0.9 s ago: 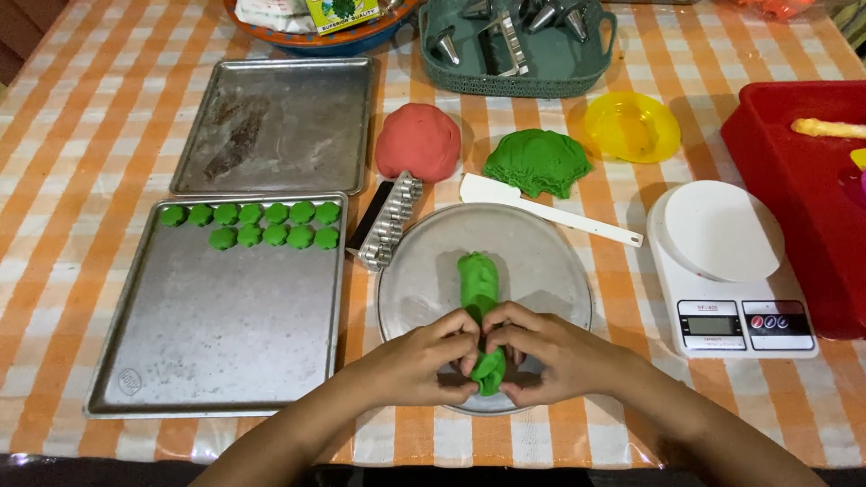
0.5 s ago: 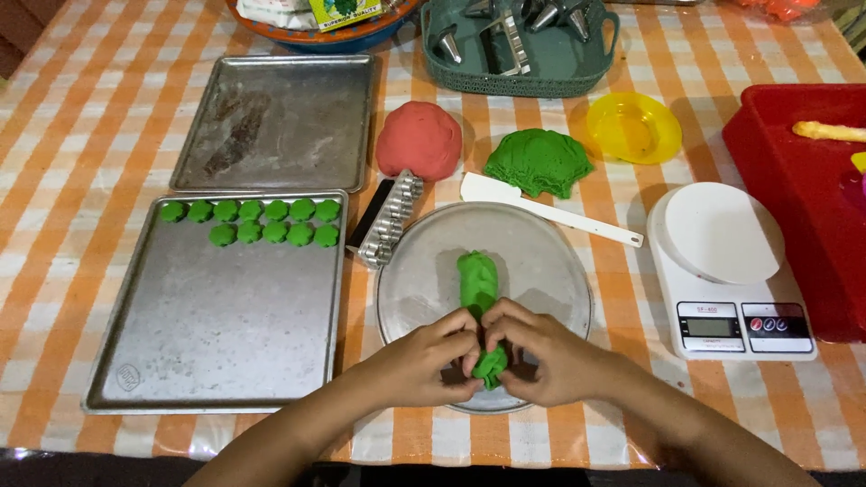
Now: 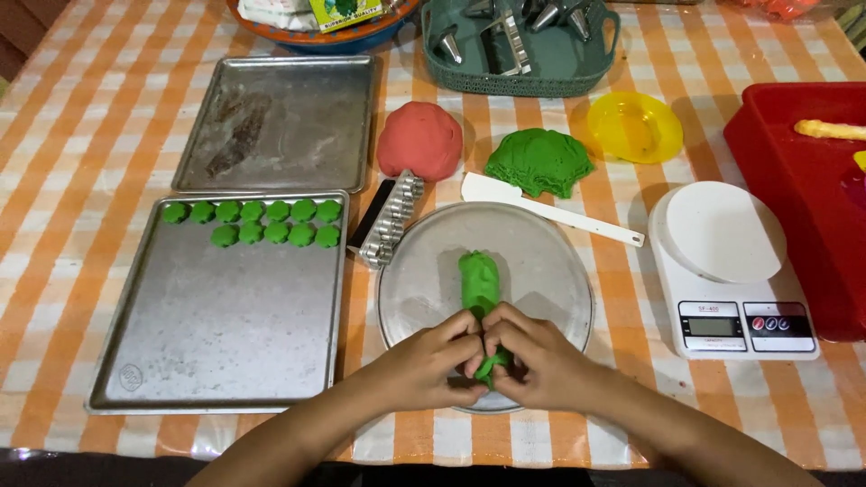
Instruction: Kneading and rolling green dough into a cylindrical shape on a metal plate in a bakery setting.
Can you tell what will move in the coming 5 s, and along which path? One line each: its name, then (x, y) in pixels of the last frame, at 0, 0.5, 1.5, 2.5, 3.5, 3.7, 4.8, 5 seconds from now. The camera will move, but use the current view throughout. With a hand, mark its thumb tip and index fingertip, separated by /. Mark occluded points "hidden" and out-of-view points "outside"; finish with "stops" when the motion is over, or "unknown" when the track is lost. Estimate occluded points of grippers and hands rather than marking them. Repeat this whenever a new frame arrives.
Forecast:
left hand: (484, 390)/(466, 372) (474, 378)/(468, 370) (484, 375)/(453, 361) (491, 374)/(458, 366) (487, 367)/(473, 363) (495, 370)/(481, 361) (495, 366)/(488, 335) (491, 350)/(486, 327)
right hand: (493, 364)/(492, 353) (488, 372)/(492, 348) (495, 367)/(518, 356) (500, 359)/(521, 366) (492, 380)/(494, 342) (490, 375)/(497, 337) (498, 324)/(495, 311) (487, 351)/(497, 314)

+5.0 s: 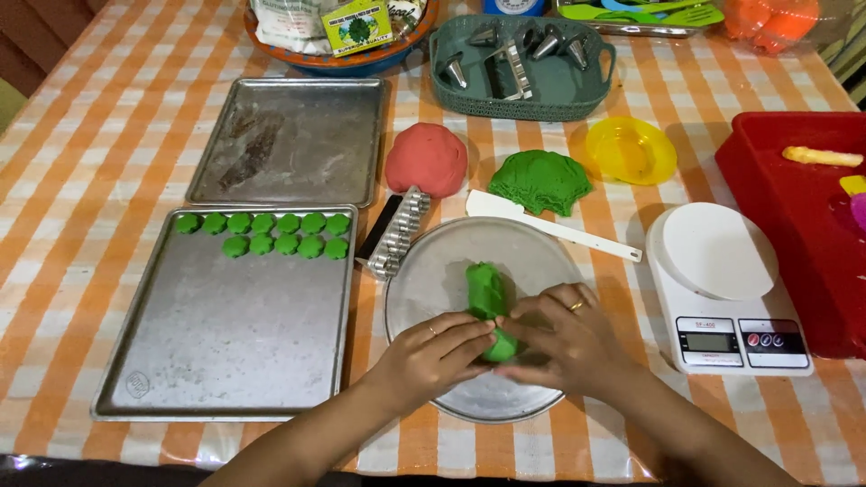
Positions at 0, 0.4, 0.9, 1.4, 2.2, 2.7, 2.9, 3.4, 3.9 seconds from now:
smooth piece of green dough: (490, 311) (491, 312) (488, 306) (486, 303) (492, 325) (483, 323) (484, 320) (485, 301) (477, 337)
round metal plate: (490, 318) (490, 318) (490, 318) (490, 318) (490, 349) stops
left hand: (496, 361)/(492, 337) (495, 364)/(491, 332) (494, 358)/(474, 307) (491, 349)/(491, 292) (500, 355)/(490, 309) (490, 343)/(471, 307) (498, 347)/(473, 288) (481, 330)/(486, 273) (494, 387)/(499, 312)
right hand: (492, 362)/(502, 325) (496, 365)/(495, 329) (487, 376)/(494, 335) (479, 333)/(490, 305) (486, 352)/(493, 314) (474, 345)/(474, 304) (477, 342)/(479, 295) (480, 340)/(489, 273) (483, 396)/(483, 301)

